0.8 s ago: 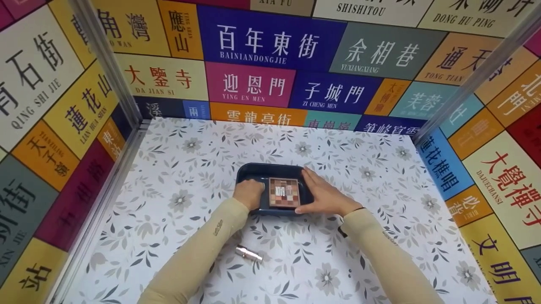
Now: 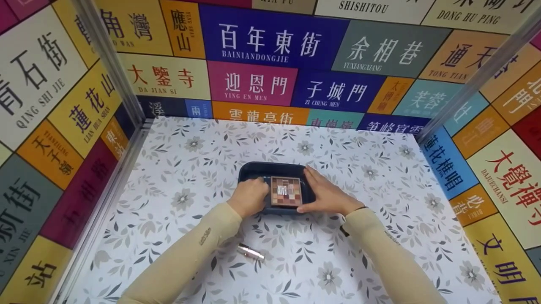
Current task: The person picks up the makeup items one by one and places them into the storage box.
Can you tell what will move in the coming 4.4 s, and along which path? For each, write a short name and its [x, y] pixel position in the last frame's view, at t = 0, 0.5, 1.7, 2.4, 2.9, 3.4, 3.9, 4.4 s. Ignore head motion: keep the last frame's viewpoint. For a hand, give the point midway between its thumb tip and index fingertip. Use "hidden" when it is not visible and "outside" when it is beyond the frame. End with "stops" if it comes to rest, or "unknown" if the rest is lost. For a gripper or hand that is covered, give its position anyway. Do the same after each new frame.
left hand: [270, 193] [276, 202] [267, 246] [267, 240] [272, 209] [273, 195] [275, 200] [271, 200]

